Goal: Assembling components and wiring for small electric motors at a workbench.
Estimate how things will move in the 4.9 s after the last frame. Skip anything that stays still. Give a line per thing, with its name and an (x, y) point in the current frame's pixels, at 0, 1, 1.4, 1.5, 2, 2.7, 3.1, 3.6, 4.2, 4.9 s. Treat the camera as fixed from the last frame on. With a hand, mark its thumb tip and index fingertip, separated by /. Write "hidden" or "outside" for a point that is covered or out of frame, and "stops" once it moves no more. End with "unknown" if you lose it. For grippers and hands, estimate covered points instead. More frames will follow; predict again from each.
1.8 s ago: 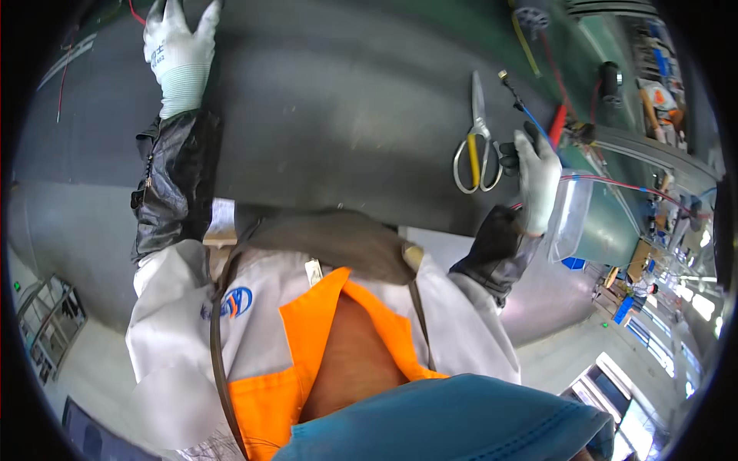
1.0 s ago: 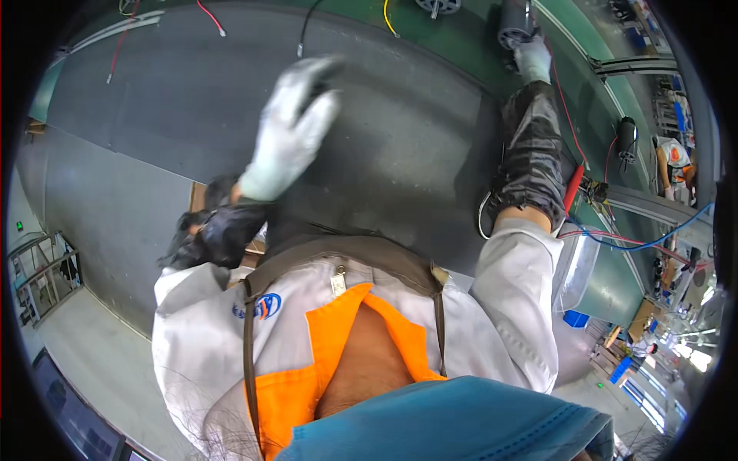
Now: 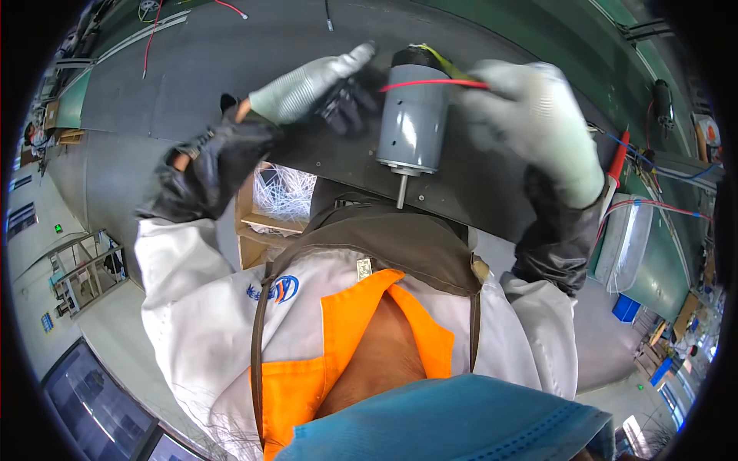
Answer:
grey cylindrical motor with wires: (413, 115) (415, 147) (415, 150) (416, 150) (415, 158) (422, 158) (420, 163) (412, 161) (425, 175) (427, 179)
white cable tie: hidden hidden hidden hidden hidden (550, 169) (512, 180) (422, 130) (477, 134) (484, 138)
white cable tie: hidden hidden hidden hidden hidden (550, 180) (520, 166) stops
left hand: (381, 58)/(387, 78) (430, 92)/(412, 91) (434, 97)/(412, 94) (435, 97)/(413, 92) (439, 102)/(414, 99) (445, 111)/(421, 104) (447, 109)/(401, 125) (429, 93)/(407, 121) (458, 123)/(457, 113) (464, 125)/(464, 113)
right hand: (464, 99)/(464, 86) (630, 203)/(634, 208) (648, 228)/(653, 222) (651, 231)/(655, 226) (655, 230)/(657, 224) (597, 167)/(600, 152) (582, 203)/(580, 178) (453, 166)/(455, 145) (494, 117)/(492, 95) (500, 123)/(500, 98)

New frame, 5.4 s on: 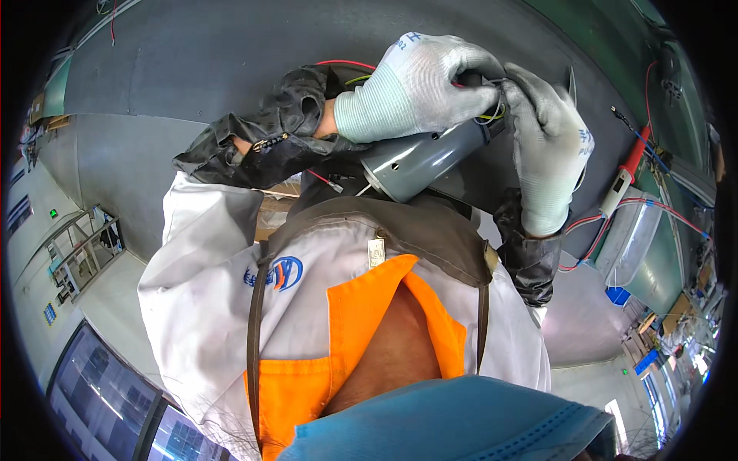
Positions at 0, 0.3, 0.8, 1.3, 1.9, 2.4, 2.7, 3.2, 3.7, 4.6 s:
grey cylindrical motor with wires: (424, 156) (428, 151) (434, 160) (426, 150) (426, 150) (432, 143) (426, 141) (397, 140) (502, 21) hidden
scissors with yellow handle: (573, 98) (573, 98) (573, 98) (573, 98) (567, 128) (579, 195) (527, 127) (573, 145) (592, 158) (592, 158)
blue test lead with clip: (623, 118) (623, 118) (623, 118) (623, 118) (623, 118) (623, 118) (623, 118) (623, 118) (594, 119) (514, 130)
white cable tie: (496, 86) (505, 95) (517, 84) (500, 109) (531, 74) (498, 67) (493, 57) hidden hidden hidden
left hand: (486, 88)/(491, 67) (463, 79)/(473, 54) (479, 108)/(482, 95) (445, 102)/(453, 89) (499, 107)/(502, 74) (510, 12)/(514, 49) (503, 6)/(511, 45) (228, 102)/(289, 118) outside (493, 17)/(516, 37)
right hand: (512, 87)/(513, 70) (536, 93)/(528, 91) (556, 75)/(542, 69) (537, 96)/(518, 95) (555, 172)/(579, 155) (558, 218)/(579, 189) (515, 168)/(531, 114) (573, 162)/(585, 138) (532, 41)/(523, 29) (495, 131)/(484, 117)

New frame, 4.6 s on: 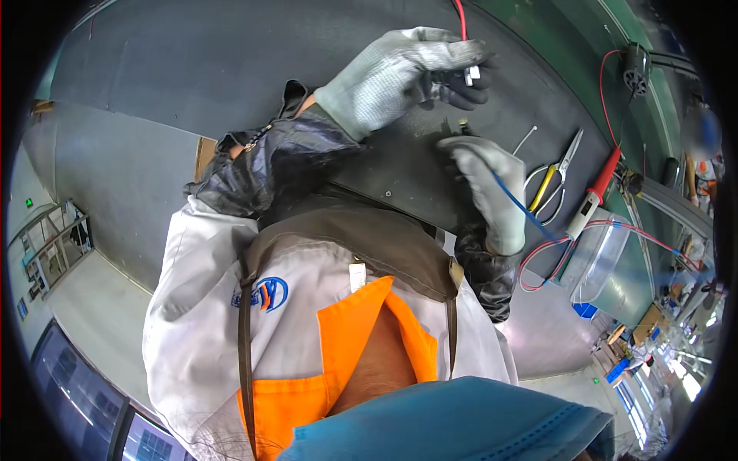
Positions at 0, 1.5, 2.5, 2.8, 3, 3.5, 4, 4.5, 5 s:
grey cylindrical motor with wires: (635, 67) (635, 67) (635, 67) (635, 67) (635, 67) (626, 45) (589, 43) (417, 99) (426, 114)
red and white test probe: (596, 192) (578, 145) (590, 176) (596, 196) stops
blue test lead with clip: (480, 152) (477, 95) (468, 94) (457, 95) (504, 144) hidden hidden hidden hidden
left hand: (467, 41)/(489, 62) (439, 37)/(459, 47) (428, 36)/(453, 44) (436, 28)/(451, 58) outside/(326, 1) (452, 63)/(473, 33) (474, 26)/(476, 10) (379, 81)/(381, 75) (428, 38)/(393, 73)
right hand: (460, 153)/(450, 138) (574, 172)/(588, 158) (582, 199)/(593, 193) (474, 169)/(503, 108) (491, 164)/(493, 130) (612, 59)/(639, 64) (591, 75)/(598, 60) (484, 159)/(487, 117) (261, 213)/(253, 197)

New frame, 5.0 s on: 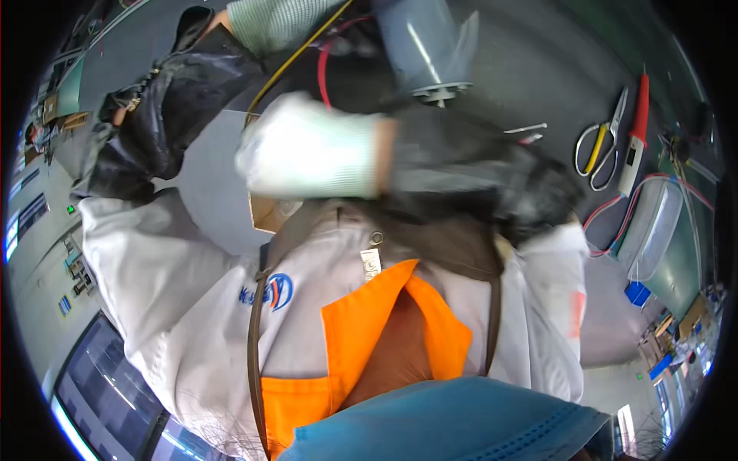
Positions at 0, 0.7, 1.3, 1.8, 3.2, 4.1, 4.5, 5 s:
grey cylindrical motor with wires: (422, 44) (426, 79) (445, 98) (417, 97) (457, 106) (447, 139) (451, 99) (440, 103)
scissors with yellow handle: (609, 136) (609, 136) (609, 136) (609, 136) (609, 136) (609, 136) (609, 129) (560, 176)
white cable tie: (525, 129) (499, 105) (478, 77) (448, 43) (523, 62) (517, 29) (513, 10) (491, 18)
left hand: outside/(388, 19) (441, 17)/(424, 15) (490, 39)/(439, 61) (440, 31)/(431, 38) (476, 53)/(487, 30) (484, 113)/(497, 91) (472, 50)/(479, 22) outside/(513, 7)
right hand: (279, 169)/(271, 155) (547, 140)/(540, 105) (497, 109)/(499, 97) (471, 80)/(472, 56) (549, 64)/(543, 64) (542, 24)/(518, 14) (597, 129)/(614, 119) (553, 216)/(582, 184)

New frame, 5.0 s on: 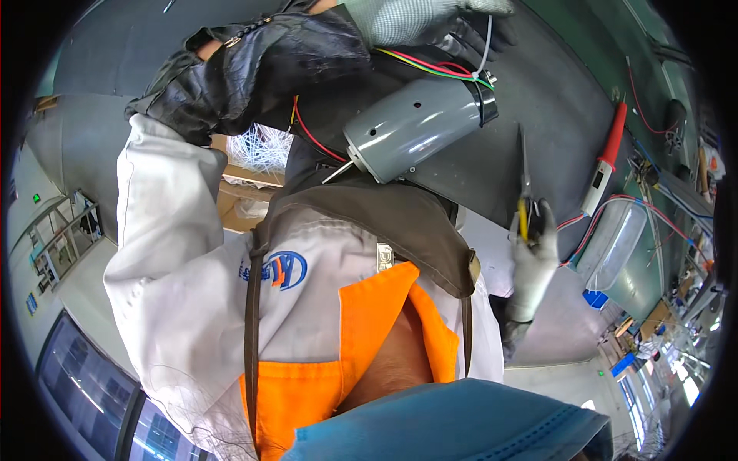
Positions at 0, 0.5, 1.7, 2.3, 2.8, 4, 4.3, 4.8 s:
grey cylindrical motor with wires: (417, 124) (419, 123) outside stops
scissors with yellow handle: (526, 196) (517, 127) (590, 157) stops
red and white test probe: (607, 160) (607, 160) (607, 160) (607, 160) (607, 160) (600, 120) (563, 30) (614, 157)
blue test lead with clip: hidden hidden (651, 159) (544, 116) (561, 98) (536, 75) (535, 65) (514, 61)
left hand: (504, 2)/(509, 34) (499, 1)/(502, 37) outside (538, 32)/(541, 52) (552, 31)/(556, 50) (520, 29)/(534, 47) (516, 18)/(537, 39) (491, 4)/(515, 36)
right hand: (515, 232)/(547, 204) (498, 157)/(522, 112) (608, 152)/(609, 139) (534, 122)/(526, 110) (564, 122)/(583, 90) (598, 147)/(610, 135) (580, 62)/(578, 43) (604, 171)/(616, 167)

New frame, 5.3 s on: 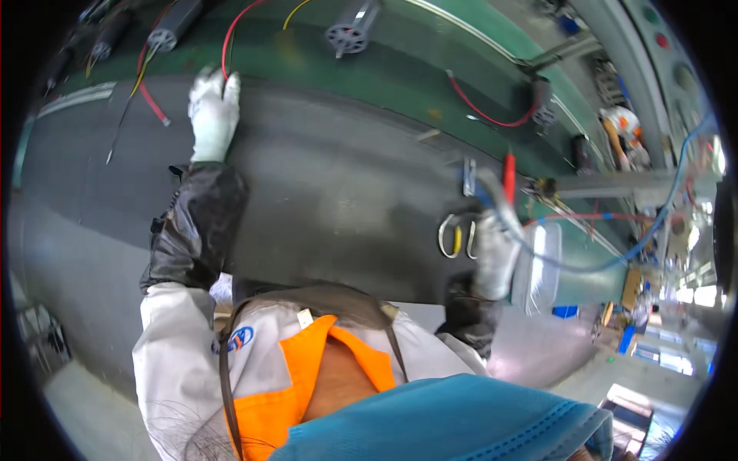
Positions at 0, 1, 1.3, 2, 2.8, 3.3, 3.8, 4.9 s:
grey cylindrical motor with wires: (542, 100) (542, 100) (474, 97) (323, 235) (351, 223) (374, 270) (376, 274) (340, 282)
blue test lead with clip: (467, 167) hidden hidden hidden hidden (544, 186) hidden hidden
small bunch of white cable ties: hidden hidden hidden hidden hidden hidden (490, 238) (430, 221)
left hand: (239, 76)/(226, 73) (397, 159)/(404, 135) (385, 115)/(386, 92) (316, 189)/(313, 199) (333, 161)/(320, 154) (342, 199)/(325, 189) (341, 228)/(330, 199) (352, 206)/(323, 215)
right hand: (482, 207)/(473, 185) (514, 80)/(523, 69) (478, 116)/(496, 97) (378, 176)/(379, 129) (336, 311)/(320, 296) (542, 241)/(545, 237) (531, 225)/(524, 219) (383, 267)/(376, 256)

